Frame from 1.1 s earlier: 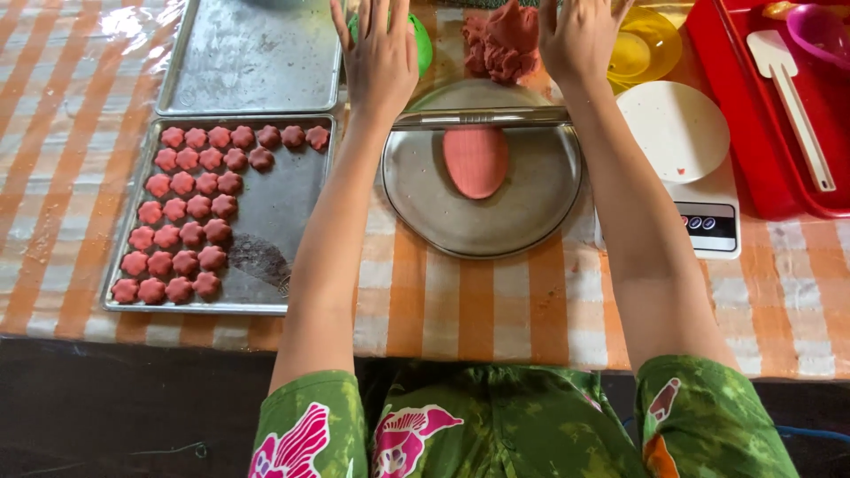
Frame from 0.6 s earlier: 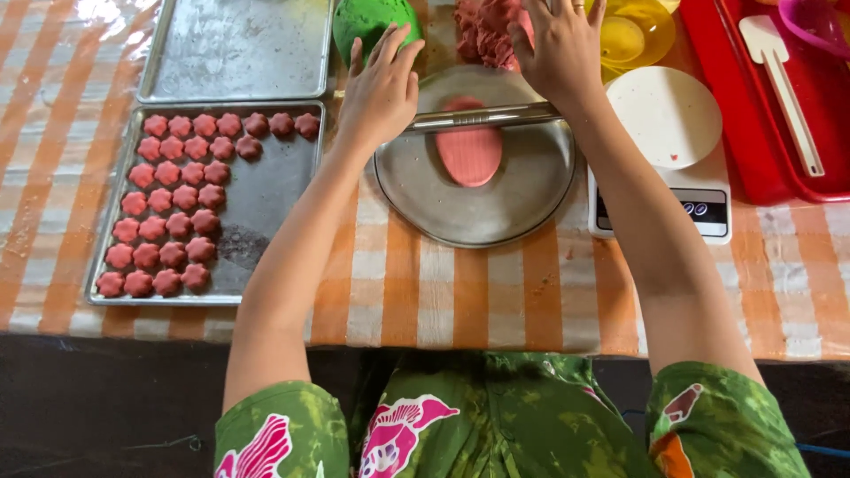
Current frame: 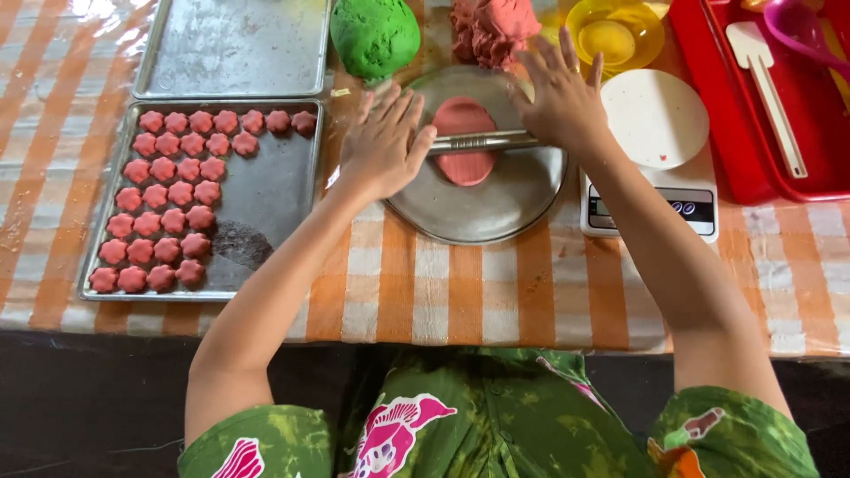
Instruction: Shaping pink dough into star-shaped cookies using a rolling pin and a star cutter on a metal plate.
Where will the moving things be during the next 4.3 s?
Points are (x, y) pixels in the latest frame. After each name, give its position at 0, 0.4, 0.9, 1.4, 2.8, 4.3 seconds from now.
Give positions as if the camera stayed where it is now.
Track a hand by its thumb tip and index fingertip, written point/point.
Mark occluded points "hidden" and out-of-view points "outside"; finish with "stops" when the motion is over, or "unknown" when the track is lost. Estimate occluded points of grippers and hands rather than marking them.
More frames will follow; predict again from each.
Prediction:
steel rolling pin: (475, 141) (470, 163) (473, 193) (480, 209) (484, 179) (480, 159)
left hand: (435, 128)/(419, 97) (436, 181)/(421, 132) (433, 219)/(437, 177) (471, 124)/(467, 94) (455, 159)/(448, 143) (450, 147)/(436, 111)
right hand: (506, 86)/(515, 55) (512, 127)/(506, 104) (523, 201)/(516, 170) (530, 220)/(529, 196) (531, 207)/(532, 185) (497, 155)/(503, 114)

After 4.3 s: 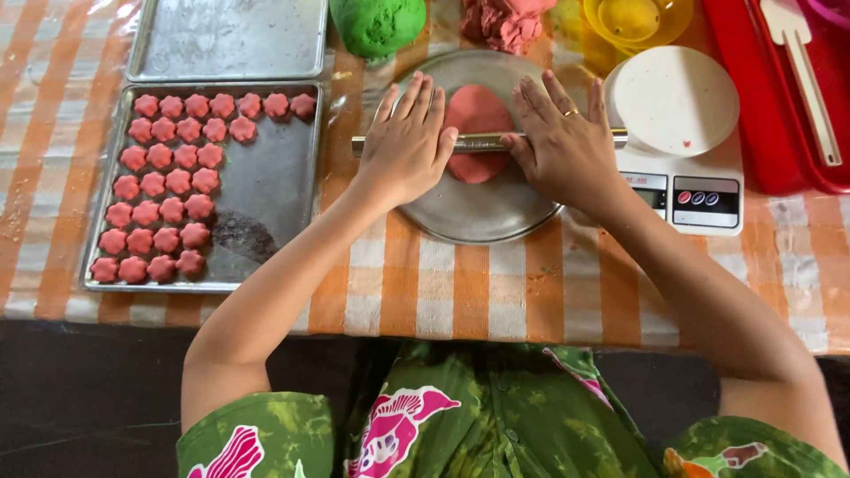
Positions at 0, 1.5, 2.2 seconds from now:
steel rolling pin: (487, 142) (483, 102) (486, 124)
left hand: (455, 129)/(441, 90) (424, 22)/outside (453, 90)/(438, 49)
right hand: (505, 138)/(513, 93) (503, 14)/outside (511, 64)/(530, 16)

